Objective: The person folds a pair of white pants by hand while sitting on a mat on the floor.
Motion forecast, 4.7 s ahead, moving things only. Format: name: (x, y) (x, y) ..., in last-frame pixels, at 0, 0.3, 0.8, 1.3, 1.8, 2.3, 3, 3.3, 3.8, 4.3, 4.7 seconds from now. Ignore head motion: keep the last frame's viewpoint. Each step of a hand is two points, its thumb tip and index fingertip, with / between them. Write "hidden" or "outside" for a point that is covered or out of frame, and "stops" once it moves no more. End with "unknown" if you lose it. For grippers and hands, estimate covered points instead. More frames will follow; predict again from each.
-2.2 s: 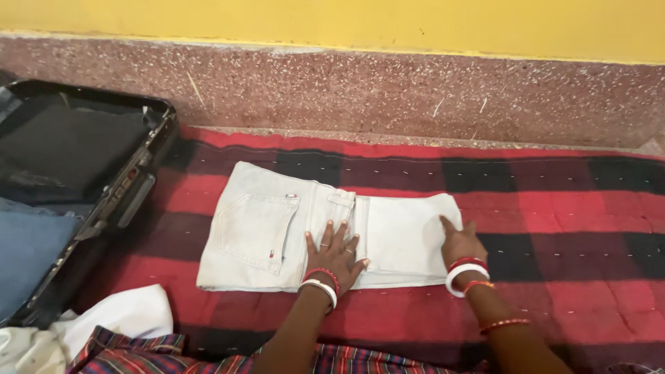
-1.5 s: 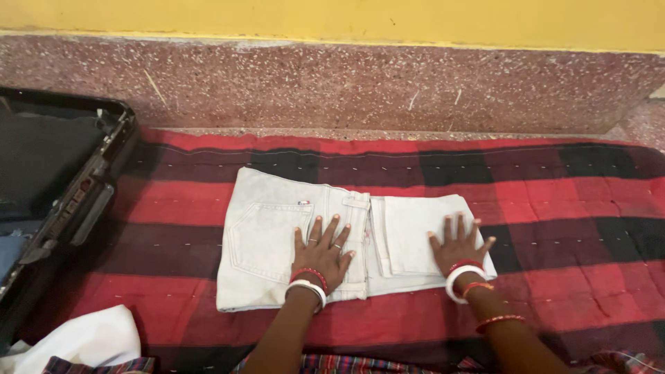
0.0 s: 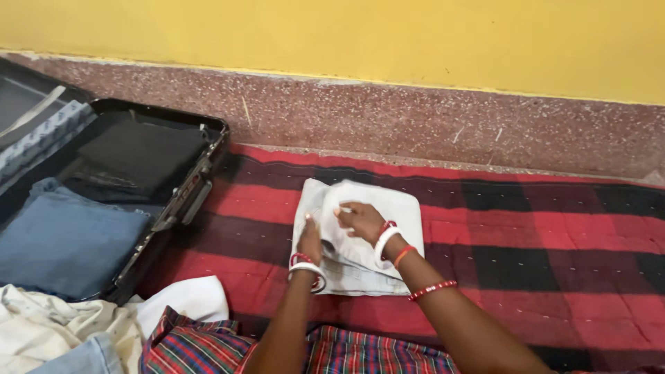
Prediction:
white pants: (362, 239) (359, 235) (357, 243) (351, 240) (408, 229) (414, 250) stops
left hand: (314, 214)/(327, 223) (322, 222)/(314, 232) (309, 235)/(301, 233) (307, 227)/(286, 224) (355, 220)/(339, 217) (393, 236)/(382, 213) (387, 240)/(381, 218) (384, 242)/(380, 219) (393, 241)/(384, 220) (410, 242)/(401, 219) (383, 245)/(376, 223)
right hand: (343, 209)/(344, 210) (399, 239)/(402, 231) (405, 247)/(417, 235) (381, 251)/(396, 237) (449, 236)/(460, 215) (406, 252)/(419, 230) (425, 229)/(443, 212) (382, 242)/(387, 221) (439, 234)/(455, 215) (431, 242)/(439, 221) (407, 243)/(422, 226)

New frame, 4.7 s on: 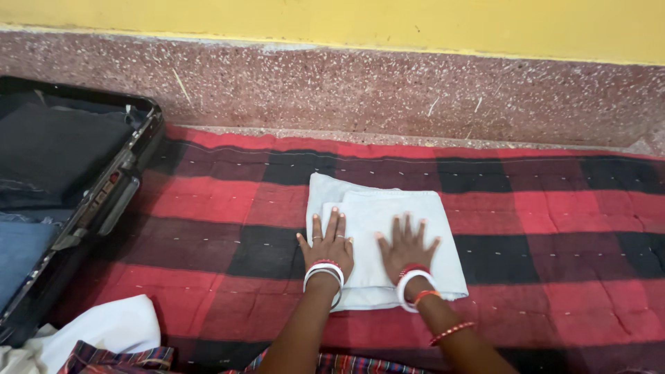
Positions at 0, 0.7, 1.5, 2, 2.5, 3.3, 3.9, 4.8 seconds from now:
right hand: (377, 237)/(394, 214) (401, 214)/(409, 190) (410, 252)/(427, 219) (392, 225)/(415, 204) (397, 228)/(399, 204) (396, 219)/(401, 194) (342, 245)/(348, 221) (334, 245)/(343, 217)

